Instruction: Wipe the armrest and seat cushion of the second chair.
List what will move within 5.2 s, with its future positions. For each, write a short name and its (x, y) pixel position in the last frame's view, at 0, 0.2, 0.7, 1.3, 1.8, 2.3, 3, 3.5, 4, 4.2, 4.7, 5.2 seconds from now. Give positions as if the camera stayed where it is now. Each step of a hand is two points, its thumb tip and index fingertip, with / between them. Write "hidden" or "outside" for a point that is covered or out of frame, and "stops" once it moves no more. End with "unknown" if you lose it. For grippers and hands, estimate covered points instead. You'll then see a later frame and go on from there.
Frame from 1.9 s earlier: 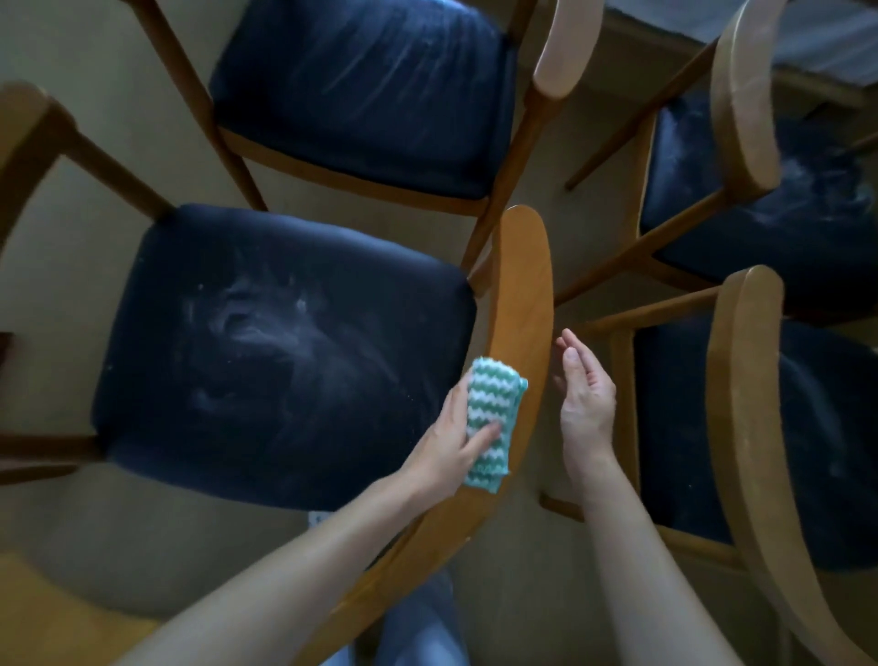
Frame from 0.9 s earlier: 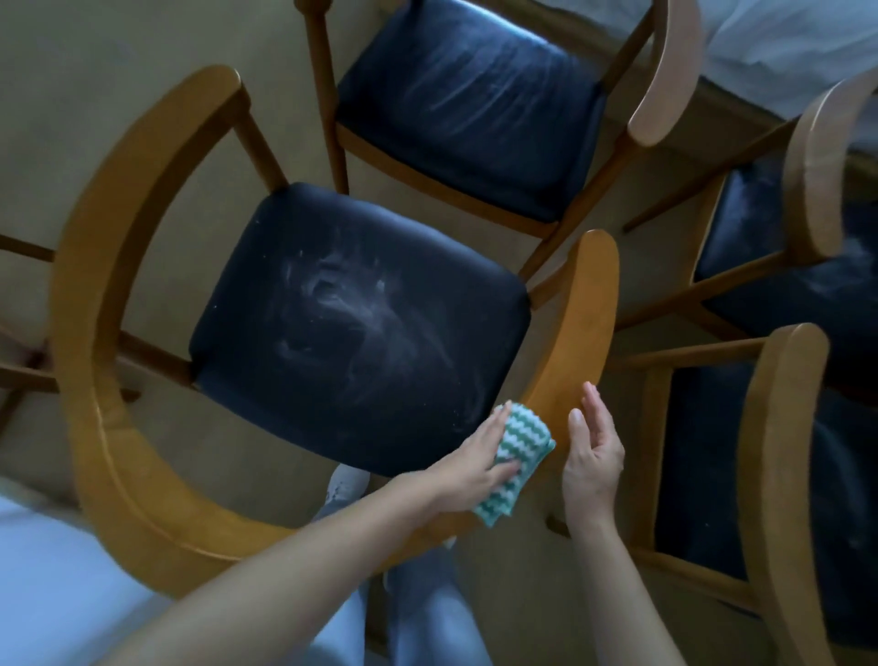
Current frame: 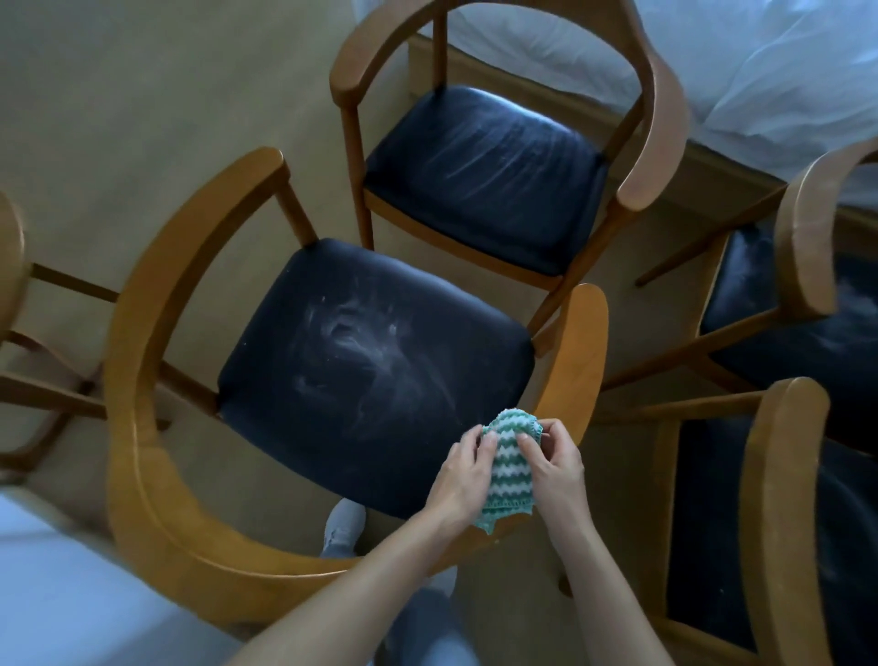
green and white zigzag cloth: (508, 468) (471, 445) (338, 336) (319, 290) (335, 266) (343, 245) (298, 284) (240, 394) (302, 306) (366, 227) (368, 252) (320, 311)
left hand: (494, 428)/(488, 419) (460, 391)/(459, 406) (333, 314)/(342, 310) (323, 275)/(331, 281) (289, 202)/(301, 196) (278, 204)/(278, 149) (241, 254)/(239, 193) (234, 258)/(238, 202) stops
right hand: (517, 432)/(516, 435) (485, 404)/(480, 402) (361, 337)/(381, 313) (299, 296)/(344, 263) (330, 243)/(350, 252) (314, 251)/(328, 232) (262, 298)/(269, 268) (201, 415)/(213, 400) (316, 287)/(305, 297) (365, 214)/(368, 222) (343, 251)/(355, 241) (291, 332)/(296, 305)

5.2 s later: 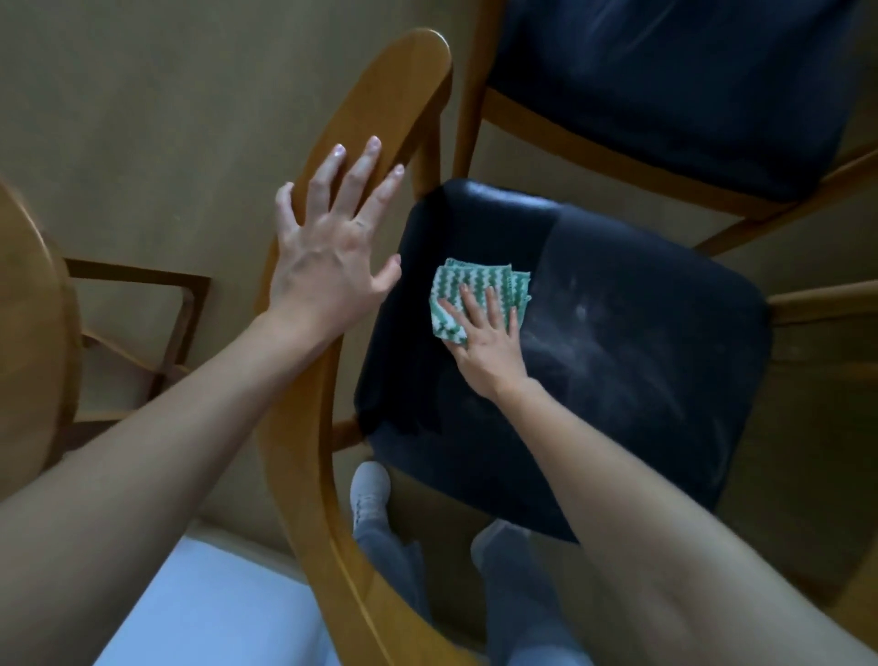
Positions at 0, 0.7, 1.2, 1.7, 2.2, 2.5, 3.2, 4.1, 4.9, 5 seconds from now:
green and white zigzag cloth: (480, 299) (425, 462) (560, 311) (607, 218) (521, 333) (482, 444) (544, 420) (670, 245) (492, 498) (499, 520)
left hand: (397, 253)/(392, 161) (397, 253)/(393, 164) (393, 266)/(389, 177) (405, 253)/(388, 177) (399, 254)/(393, 170) (399, 253)/(393, 167) (395, 263)/(389, 176) (486, 302)/(484, 253) (474, 383)/(471, 332) (477, 386)/(473, 333)
right hand: (445, 335)/(443, 293) (402, 493)/(403, 454) (588, 287)/(561, 297) (567, 213)/(579, 203) (481, 364)/(481, 322) (453, 478)/(445, 433) (560, 392)/(536, 405) (623, 240)/(631, 211) (480, 564)/(457, 529) (485, 571)/(457, 532)

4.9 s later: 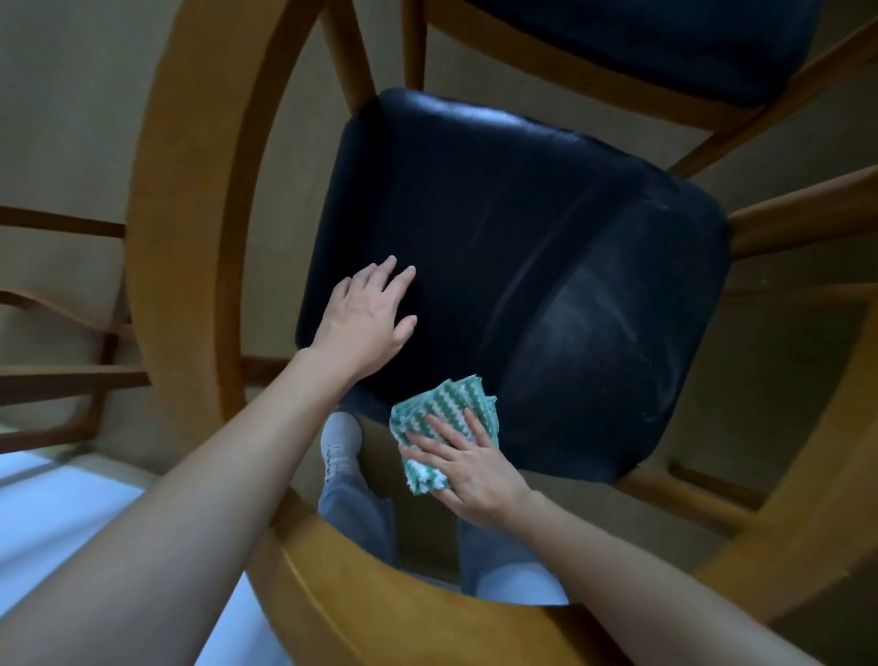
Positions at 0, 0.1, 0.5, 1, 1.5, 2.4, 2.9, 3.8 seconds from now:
green and white zigzag cloth: (443, 428) (448, 448) (509, 311) (633, 151) (487, 240) (529, 366) (653, 221) (636, 173)
left hand: (413, 308)/(408, 255) (415, 310)/(410, 256) (429, 281)/(424, 225) (467, 249)/(466, 196) (412, 259)/(403, 203) (533, 312)/(503, 256) (628, 229)/(625, 222) (643, 207)/(668, 177)
right hand: (428, 490)/(409, 461) (431, 496)/(407, 462) (535, 284)/(514, 295) (597, 136)/(608, 127) (444, 281)/(438, 234) (532, 346)/(517, 342) (740, 282)/(741, 249) (864, 266)/outside

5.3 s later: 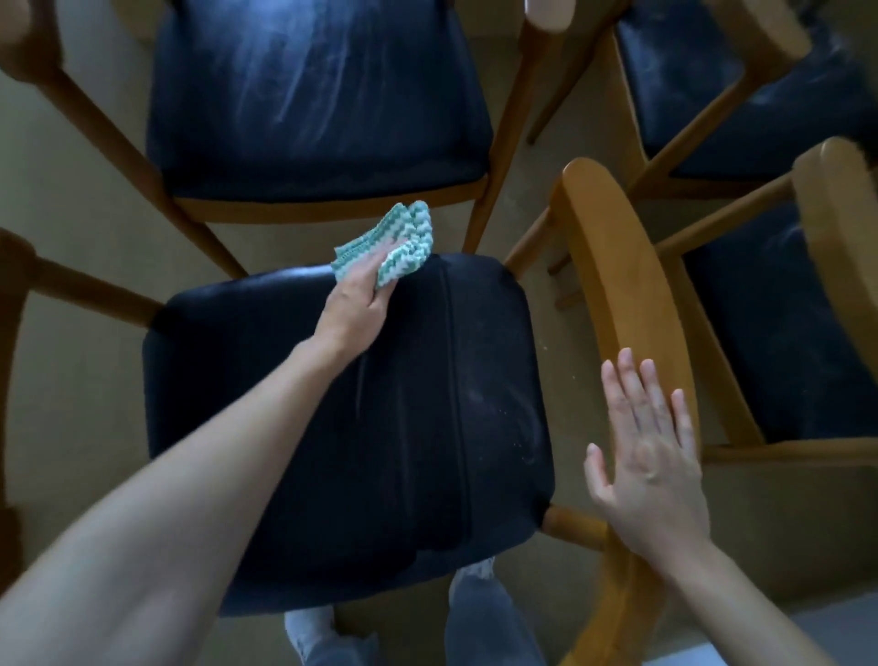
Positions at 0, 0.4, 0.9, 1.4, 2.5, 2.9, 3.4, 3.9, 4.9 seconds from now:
green and white zigzag cloth: (388, 244) (393, 281) (422, 500) (401, 604) (455, 267) (479, 379) (491, 525) (487, 554) (485, 290)
left hand: (392, 271)/(395, 237) (408, 296)/(404, 268) (425, 549)/(449, 498) outside/(415, 643) (475, 284)/(473, 259) (493, 415)/(507, 376) (512, 584)/(519, 522) (502, 567)/(511, 527) (523, 309)/(516, 284)
right hand: (591, 441)/(606, 361) (589, 437)/(604, 357) (585, 437)/(605, 359) (587, 438)/(605, 359) (596, 360)/(636, 294) (604, 364)/(637, 293) stops

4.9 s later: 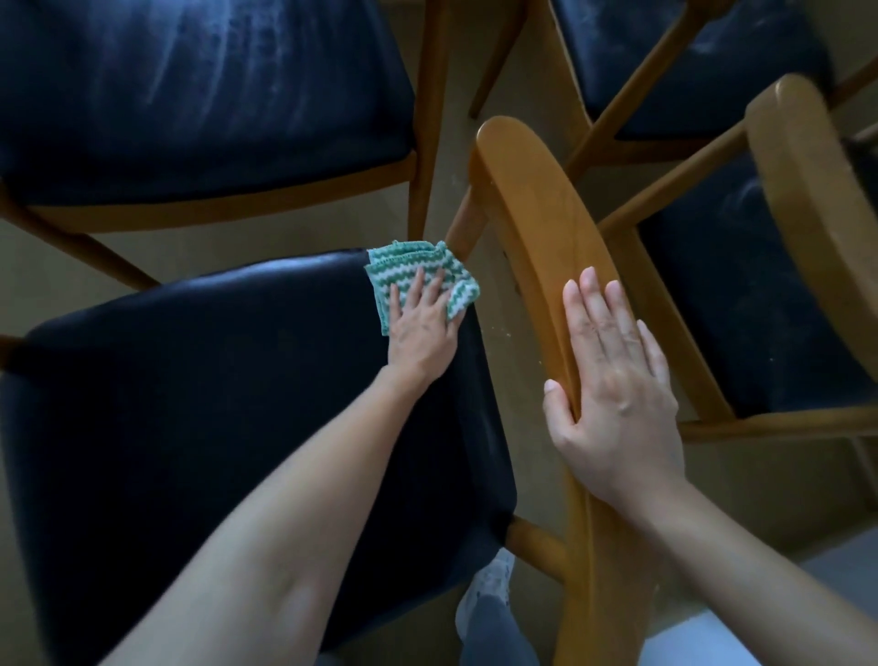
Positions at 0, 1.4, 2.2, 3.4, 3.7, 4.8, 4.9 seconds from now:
green and white zigzag cloth: (418, 284) (455, 541) (390, 627) (440, 432) (438, 551) outside outside
left hand: (463, 303)/(454, 274) (464, 609)/(491, 557) (389, 590)/(409, 603) (463, 496)/(471, 452) (438, 636)/(463, 589) outside outside/(123, 663)
right hand: (550, 371)/(573, 279) (547, 366)/(573, 275) (551, 374)/(574, 278) (551, 370)/(578, 279) (550, 400)/(572, 320) (324, 621)/(327, 507) (292, 657)/(281, 536)

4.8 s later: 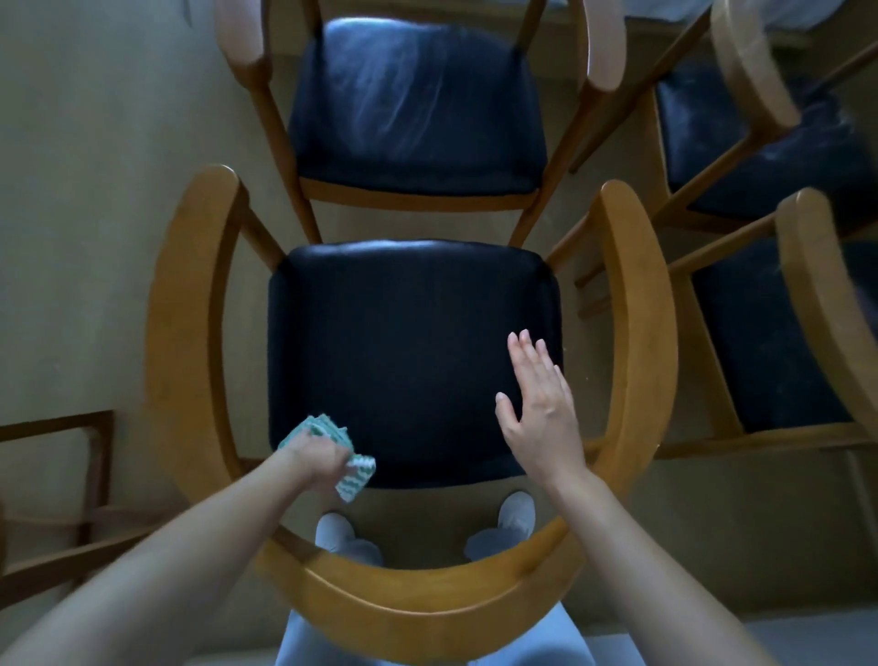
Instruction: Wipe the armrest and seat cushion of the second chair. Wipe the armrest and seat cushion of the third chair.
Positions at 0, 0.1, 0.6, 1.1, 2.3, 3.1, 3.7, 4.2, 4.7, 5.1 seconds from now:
green and white zigzag cloth: (331, 453) (344, 439) (434, 379) (660, 373) outside outside outside outside outside outside
left hand: (357, 464)/(341, 459) (357, 426)/(344, 427) (425, 354)/(438, 376) (685, 331)/(651, 339) outside/(861, 262) outside outside outside outside outside
right hand: (499, 386)/(517, 331) (487, 392)/(504, 330) (481, 421)/(494, 331) (699, 378)/(668, 358) outside outside outside outside outside outside

